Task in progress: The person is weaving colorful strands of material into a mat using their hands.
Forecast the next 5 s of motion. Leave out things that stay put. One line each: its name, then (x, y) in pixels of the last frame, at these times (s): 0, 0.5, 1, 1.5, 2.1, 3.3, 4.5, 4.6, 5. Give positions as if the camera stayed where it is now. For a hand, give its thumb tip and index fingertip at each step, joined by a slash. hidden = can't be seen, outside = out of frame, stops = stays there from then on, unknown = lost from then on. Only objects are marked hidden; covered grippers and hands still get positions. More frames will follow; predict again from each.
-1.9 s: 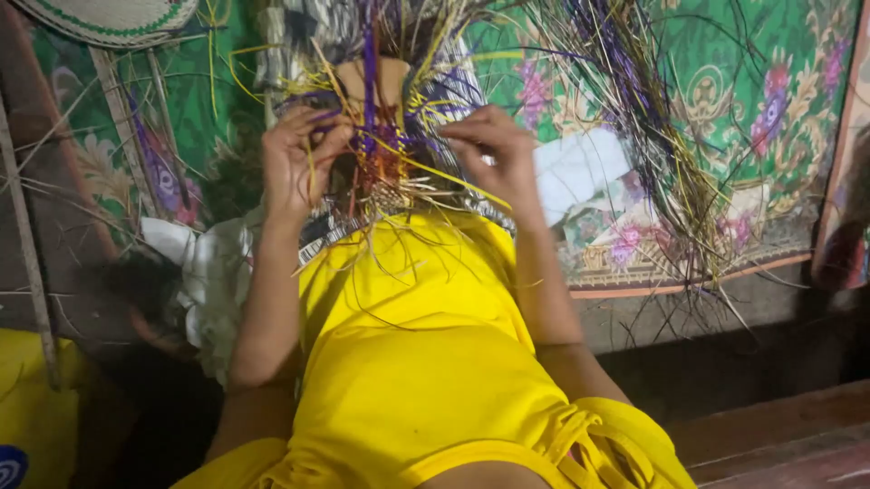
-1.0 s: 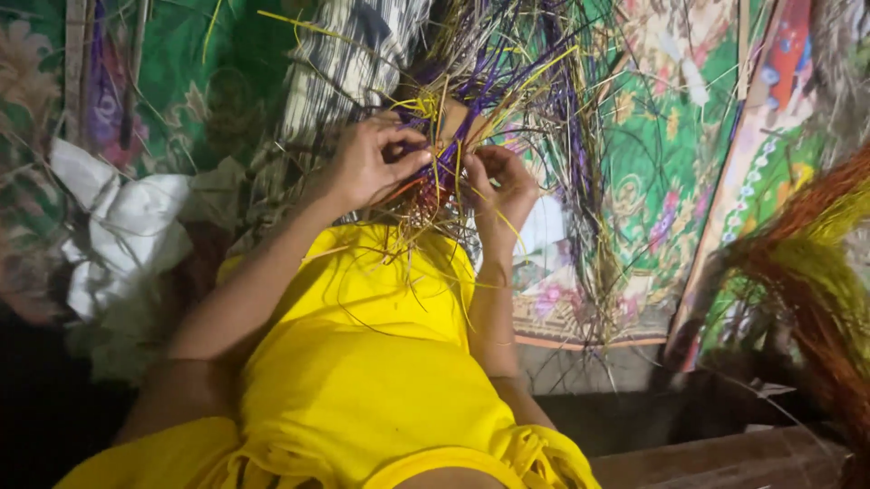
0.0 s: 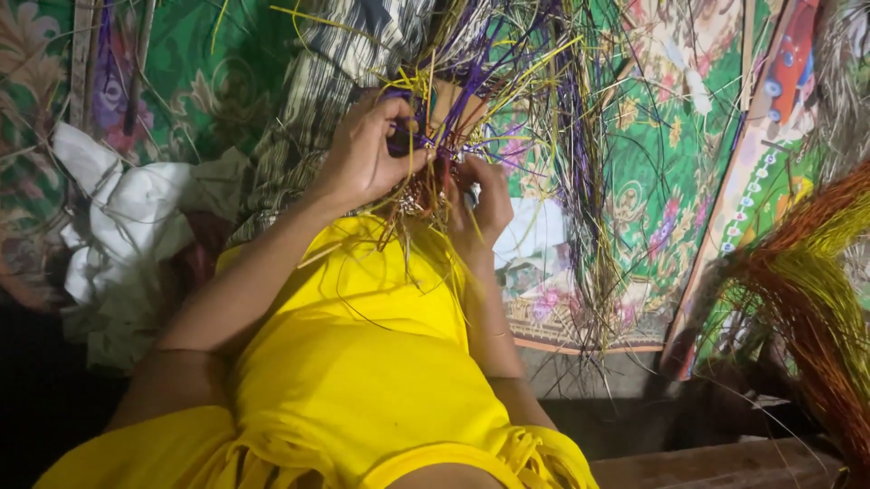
left hand: (423, 156)/(414, 128) (434, 161)/(419, 131) (444, 171)/(414, 129) (450, 174)/(422, 115) (465, 173)/(445, 147) (446, 172)/(437, 153) (444, 180)/(439, 158) (444, 180)/(441, 167) (436, 185)/(441, 150)
right hand: (448, 174)/(466, 157) (436, 166)/(440, 153) (368, 245)/(366, 246) (443, 122)/(465, 93) (449, 182)/(441, 148) (479, 108)/(480, 108) (420, 212)/(421, 209) (445, 190)/(435, 192) (502, 160)/(495, 157)

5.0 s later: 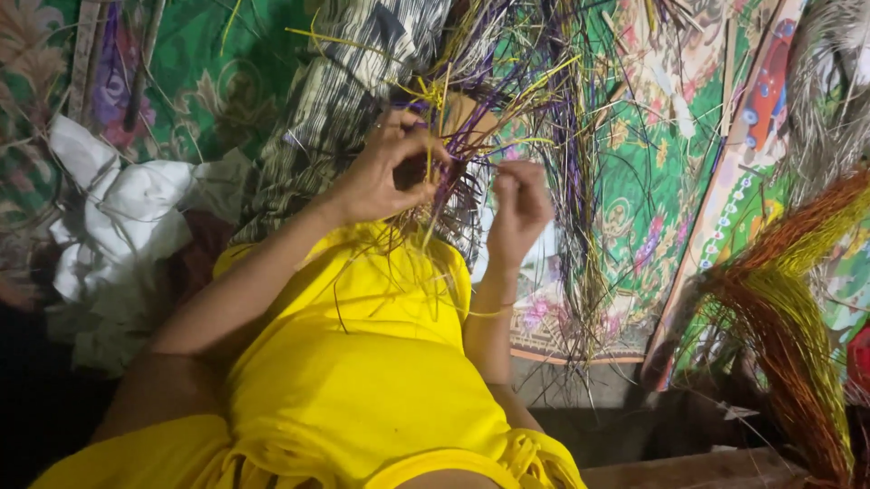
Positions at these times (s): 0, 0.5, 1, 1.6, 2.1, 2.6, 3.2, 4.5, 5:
colorful woven straw piece on a brown form: (451, 156) (467, 171) (469, 172) (462, 169) (460, 181) (463, 177) (456, 167) stops
left hand: (437, 193)/(443, 160) (447, 190)/(444, 180) (463, 196)/(460, 184) (454, 182)/(453, 162) (444, 186)/(441, 181) (437, 175)/(442, 174) (447, 171)/(448, 165) (440, 170)/(423, 158) (436, 168)/(423, 160)
right hand: (501, 171)/(495, 168) (502, 203)/(485, 194) (480, 187)/(487, 188) (462, 175)/(470, 174) (465, 207)/(463, 212) (476, 193)/(478, 198) (474, 179)/(484, 183) (466, 182)/(475, 180) (471, 180)/(475, 183)

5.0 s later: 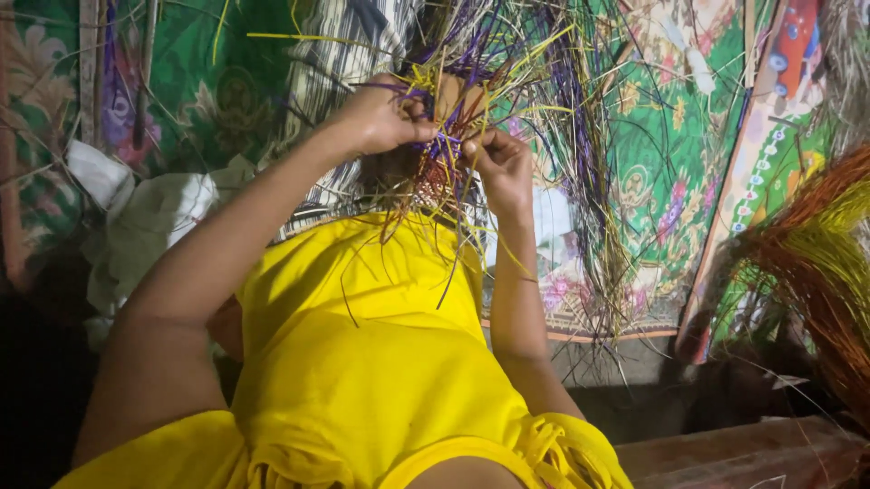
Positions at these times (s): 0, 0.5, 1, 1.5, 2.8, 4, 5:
right hand: (465, 147)/(469, 149) (467, 119)/(486, 84) (459, 98)/(455, 93) (450, 131)/(466, 91) (431, 162)/(430, 164) (463, 156)/(461, 155) (477, 145)/(475, 138)

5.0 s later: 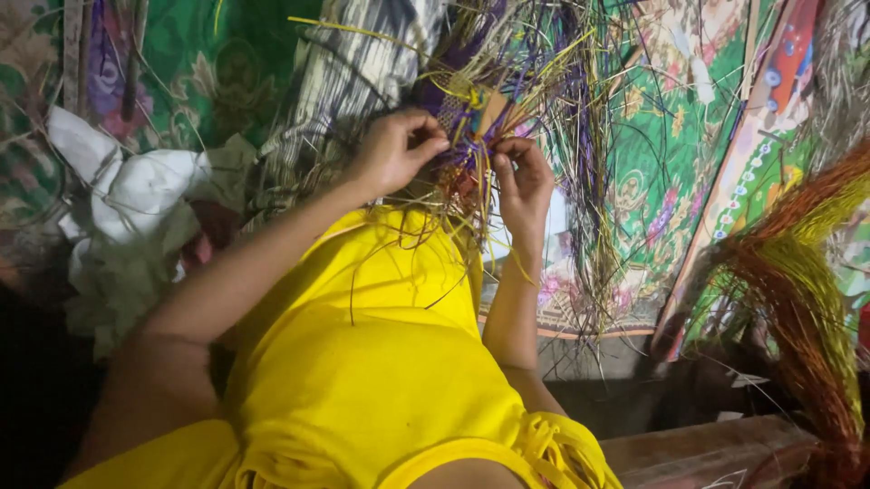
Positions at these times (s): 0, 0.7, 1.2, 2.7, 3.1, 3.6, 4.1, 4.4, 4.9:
colorful woven straw piece on a brown form: (464, 139) (479, 147) (469, 157) (467, 154) (466, 155) (466, 156) (471, 154) (473, 152) (461, 145)
left hand: (442, 149)/(438, 143) (465, 165)/(461, 149) (467, 172)/(459, 161) (461, 169)/(454, 161) (459, 174)/(453, 162) (455, 175)/(446, 167) (455, 166)/(452, 158) (454, 164)/(453, 154) (450, 152)/(433, 147)
right hand: (494, 157)/(493, 150) (502, 175)/(502, 175) (468, 200)/(466, 201) (488, 179)/(484, 179) (483, 169)/(480, 162) (490, 164)/(489, 161) (464, 201)/(469, 196) (459, 199)/(464, 201) (439, 202)/(441, 183)

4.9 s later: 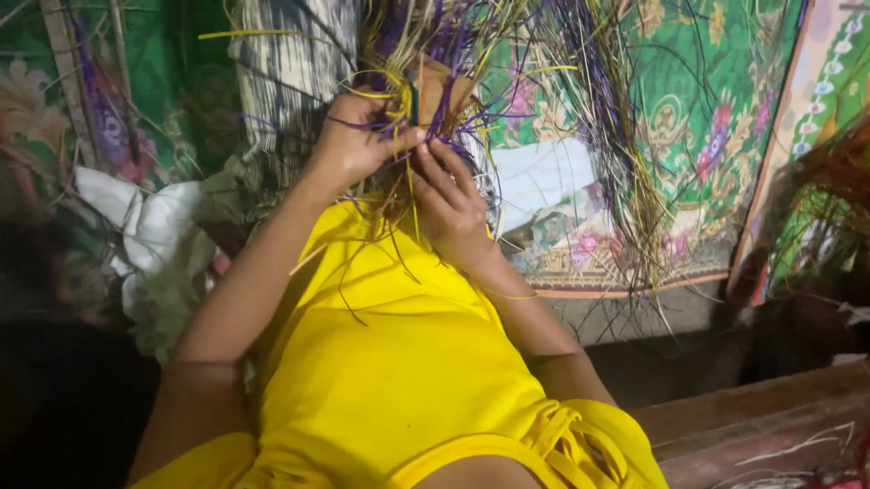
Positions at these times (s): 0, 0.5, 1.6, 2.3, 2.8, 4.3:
colorful woven straw piece on a brown form: (428, 128) (369, 101) (304, 83) (286, 77) (290, 76) (287, 65)
left hand: (418, 136)/(401, 135) (365, 118)/(349, 115) (300, 89)/(278, 87) (289, 82)/(272, 82) (283, 85)/(267, 82) (281, 93)/(275, 56)
right hand: (416, 192)/(411, 172) (380, 132)/(377, 125) (306, 126)/(318, 128) (347, 164)/(359, 167) (309, 122)/(307, 101) (291, 48)/(298, 7)

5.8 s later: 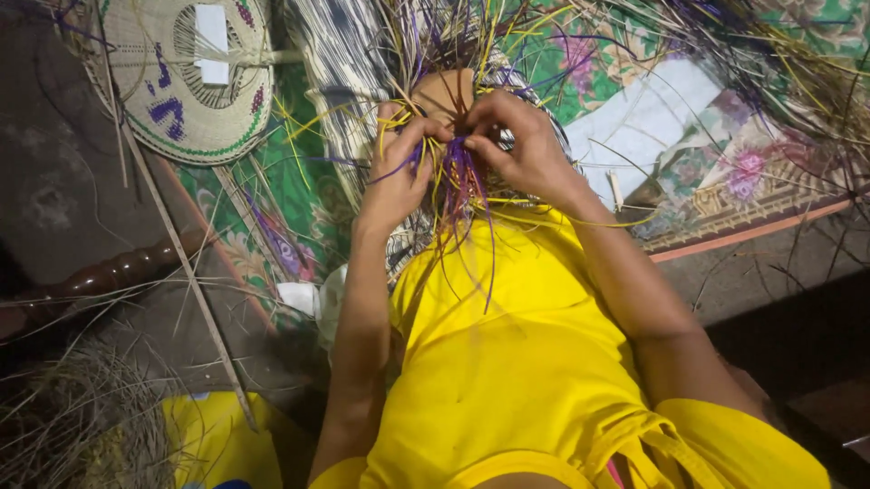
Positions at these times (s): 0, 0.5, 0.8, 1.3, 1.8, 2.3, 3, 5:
left hand: (435, 154)/(446, 142) (427, 159)/(439, 145) (429, 153)/(440, 140) (426, 158)/(440, 130) (431, 162)/(438, 134) (433, 152)/(444, 134) (434, 126)/(417, 118) unknown
right hand: (463, 142)/(466, 123) (460, 156)/(450, 126) (454, 139)/(451, 130) (461, 144)/(449, 136) (459, 124)/(454, 123) (457, 147)/(451, 148) (452, 184)/(441, 178) (461, 222)/(435, 207)

